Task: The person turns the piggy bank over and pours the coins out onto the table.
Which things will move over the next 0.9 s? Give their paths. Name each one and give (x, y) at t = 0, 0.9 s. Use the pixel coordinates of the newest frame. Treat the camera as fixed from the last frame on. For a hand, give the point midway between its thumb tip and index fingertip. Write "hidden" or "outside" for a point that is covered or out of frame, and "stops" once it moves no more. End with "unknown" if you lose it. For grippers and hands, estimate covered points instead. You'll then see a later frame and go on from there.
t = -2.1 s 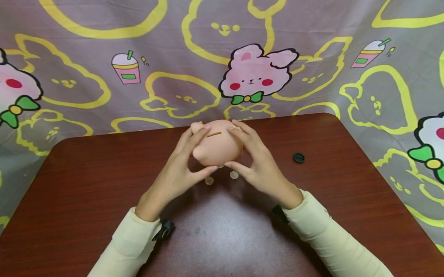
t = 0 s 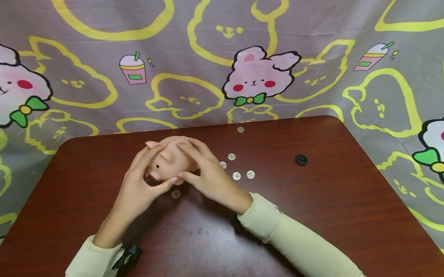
pink piggy bank: (171, 160) (160, 159)
left hand: (171, 162) (160, 164)
right hand: (177, 159) (166, 157)

